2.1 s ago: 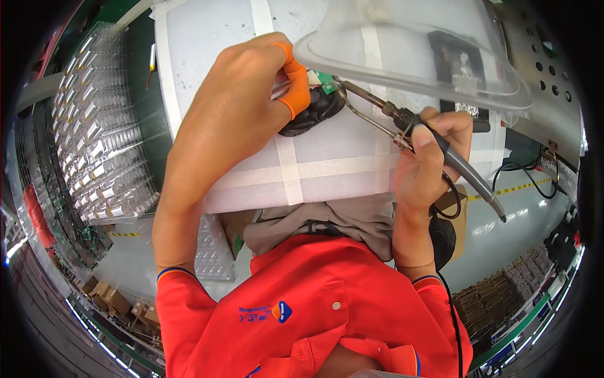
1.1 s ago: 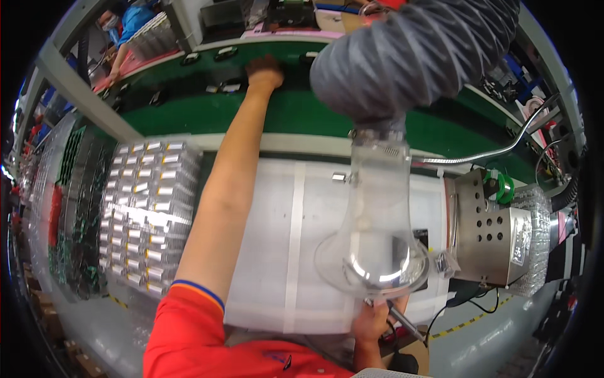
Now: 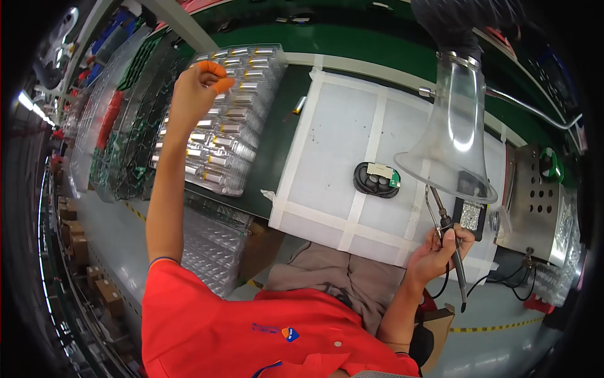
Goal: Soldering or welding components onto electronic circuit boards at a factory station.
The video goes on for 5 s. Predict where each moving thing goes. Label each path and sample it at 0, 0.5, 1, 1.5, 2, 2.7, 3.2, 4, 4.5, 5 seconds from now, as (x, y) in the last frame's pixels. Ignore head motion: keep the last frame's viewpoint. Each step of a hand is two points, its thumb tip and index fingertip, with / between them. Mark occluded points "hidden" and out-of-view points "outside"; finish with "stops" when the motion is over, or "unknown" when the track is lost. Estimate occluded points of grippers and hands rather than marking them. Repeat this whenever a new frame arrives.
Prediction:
soldering iron with solder feeder: (452, 241) (438, 230) (432, 226) (433, 225) (432, 223) (451, 243) (454, 248) (463, 241) (461, 243) (434, 231)
black housing with green circuit board: (377, 180) (377, 180) (377, 180) (377, 180) (377, 180) (371, 168) (313, 20) (313, 20) (313, 20) hidden
black housing with green circuit board: hidden hidden hidden hidden hidden hidden hidden (364, 177) (377, 185) (377, 185)
small silver battery with wires: hidden (363, 169) (365, 172) (371, 171) (374, 169) (355, 157) (299, 28) (299, 28) (299, 28) hidden
left hand: (232, 82)/(225, 79) (371, 175)/(372, 170) (378, 173)/(380, 170) (377, 175)/(382, 169) (380, 173)/(382, 168) (364, 153)/(365, 151) (362, 18)/(356, 6) (349, 191)/(359, 160) (235, 66)/(220, 67) (363, 175)/(361, 167)
right hand: (453, 231)/(456, 233) (434, 224)/(444, 222) (428, 217)/(437, 219) (430, 217)/(440, 219) (427, 217)/(438, 217) (452, 238)/(458, 242) (454, 243)/(460, 244) (469, 237)/(469, 242) (465, 238)/(468, 242) (431, 227)/(440, 226)

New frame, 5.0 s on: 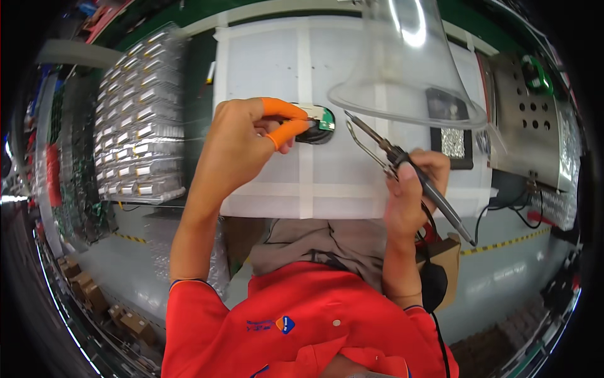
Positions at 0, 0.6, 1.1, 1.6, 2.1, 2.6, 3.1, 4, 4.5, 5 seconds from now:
soldering iron with solder feeder: (411, 170) (402, 165) (397, 162) (396, 161) (395, 159) (397, 160) (400, 163) (438, 186) stops
black housing with green circuit board: (311, 124) (311, 124) (311, 124) (311, 124) (311, 124) (311, 124) (311, 124) (296, 101) (239, 12) outside
small silver battery with wires: (281, 123) (296, 121) (298, 124) (299, 123) (302, 120) (303, 122) (300, 123) (266, 82) (219, 20) outside
left hand: (298, 126)/(295, 117) (307, 119)/(305, 115) (311, 119)/(307, 114) (308, 120)/(309, 114) (300, 124)/(304, 117) (311, 118)/(310, 113) (310, 121)/(310, 113) (285, 81)/(274, 78) outside outside
right hand: (405, 167)/(417, 162) (393, 160)/(405, 153) (391, 156)/(403, 155) (389, 156)/(400, 154) (390, 156)/(402, 153) (390, 158)/(404, 154) (391, 157)/(405, 156) (435, 179)/(445, 180) stops

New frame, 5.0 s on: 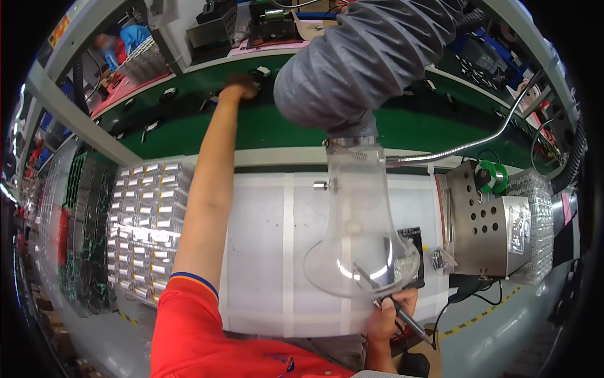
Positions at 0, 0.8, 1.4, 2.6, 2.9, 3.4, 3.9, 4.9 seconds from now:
soldering iron with solder feeder: (394, 306) (404, 294) (399, 302) (354, 300) (356, 300) (354, 299) (356, 298) (397, 308)
small silver battery with wires: hidden hidden (188, 241) (285, 259) (286, 261) (290, 258) (291, 258) (206, 115)
left hand: (255, 94)/(250, 88) (256, 275)/(233, 252) (196, 265)/(189, 253) (289, 268)/(293, 262) (289, 269)/(292, 262) (292, 268)/(292, 260) (291, 268)/(295, 260) (286, 84)/(275, 67)
right hand: (388, 302)/(397, 299) (409, 290)/(409, 292) (401, 298)/(404, 296) (346, 297)/(357, 294) (351, 299)/(362, 296) (346, 298)/(358, 295) (350, 296)/(361, 294) (391, 302)/(400, 298)

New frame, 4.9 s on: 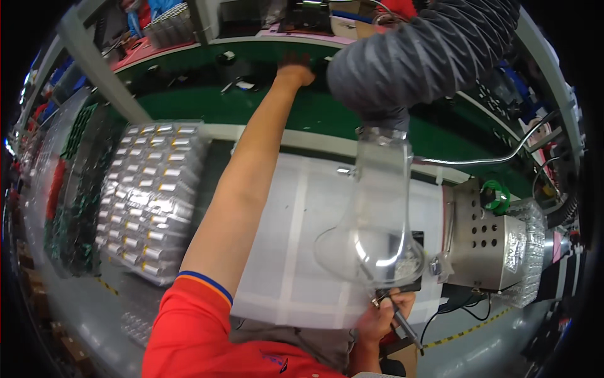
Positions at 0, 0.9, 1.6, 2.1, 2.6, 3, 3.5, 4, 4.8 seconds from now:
soldering iron with solder feeder: (393, 308) (400, 301) (399, 301) (358, 302) (354, 292) (357, 289) (365, 305) stops
small silver battery with wires: (224, 186) (224, 186) (256, 238) (284, 279) (299, 295) (298, 292) (296, 258) (297, 260) hidden
left hand: (313, 73)/(305, 54) (296, 280)/(304, 253) (221, 194)/(226, 175) (297, 283)/(298, 273) (318, 302)/(319, 299) (317, 298)/(317, 292) (305, 263)/(307, 260) stops
right hand: (388, 301)/(396, 299) (403, 296)/(405, 299) (404, 295)/(406, 296) (345, 307)/(357, 293) (328, 302)/(354, 281) (330, 297)/(358, 277) (357, 301)/(370, 299) (353, 302)/(366, 299) (359, 299)/(370, 296)

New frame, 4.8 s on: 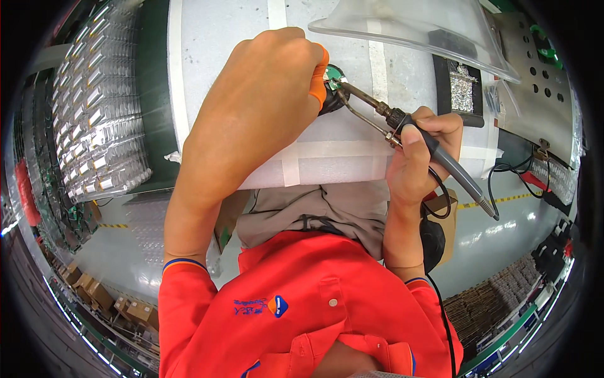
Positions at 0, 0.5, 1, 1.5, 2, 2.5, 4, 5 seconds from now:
soldering iron with solder feeder: (417, 134) (419, 132) (417, 132) (420, 130) (462, 147) (454, 141) (481, 171) (390, 118)
black housing with green circuit board: (327, 91) (327, 91) (327, 91) (327, 91) (250, 36) outside hidden hidden
left hand: (303, 79)/(306, 69) (302, 79)/(306, 67) (306, 73)/(304, 74) (305, 74)/(305, 71) (213, 19)/(209, 22) unknown
right hand: (408, 130)/(424, 125) (406, 128)/(424, 124) (404, 125)/(421, 121) (408, 124)/(424, 121) (460, 135)/(465, 135) (456, 133)/(453, 134) (491, 176)/(488, 156) (352, 143)/(382, 96)

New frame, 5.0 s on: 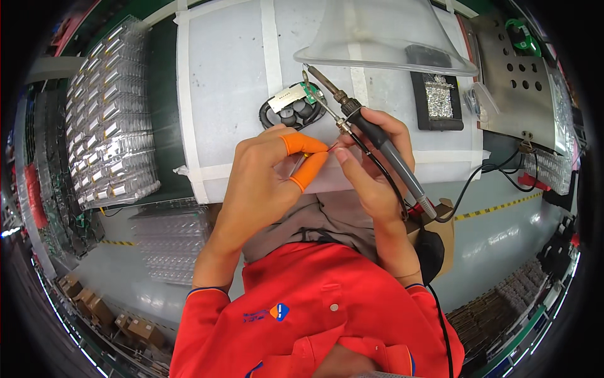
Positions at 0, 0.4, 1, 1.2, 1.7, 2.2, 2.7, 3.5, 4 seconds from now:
soldering iron with solder feeder: (370, 129) (368, 124) (393, 127) (394, 126) (394, 128) (396, 126) (393, 127) (394, 129) (431, 145)
black housing with green circuit board: (293, 108) (293, 108) (293, 108) (293, 108) (293, 108) (293, 108) (293, 108) (293, 108) (248, 81)
small silver battery with wires: (297, 164) (291, 157) (277, 102) (276, 103) hidden hidden hidden hidden hidden
left hand: (314, 158)/(316, 149) (306, 145)/(307, 137) (281, 101)/(283, 94) (277, 103)/(283, 93) (285, 100)/(285, 92) (289, 93)/(289, 91) (298, 91)/(293, 90) (296, 90)/(289, 92) (232, 60)/(230, 65)
right hand: (338, 154)/(362, 111) (343, 147)/(363, 110) (380, 123)/(392, 119) (381, 121)/(392, 118) (382, 124)/(393, 119) (387, 123)/(398, 120) (381, 123)/(392, 119) (383, 124)/(394, 120) (424, 134)/(432, 133)

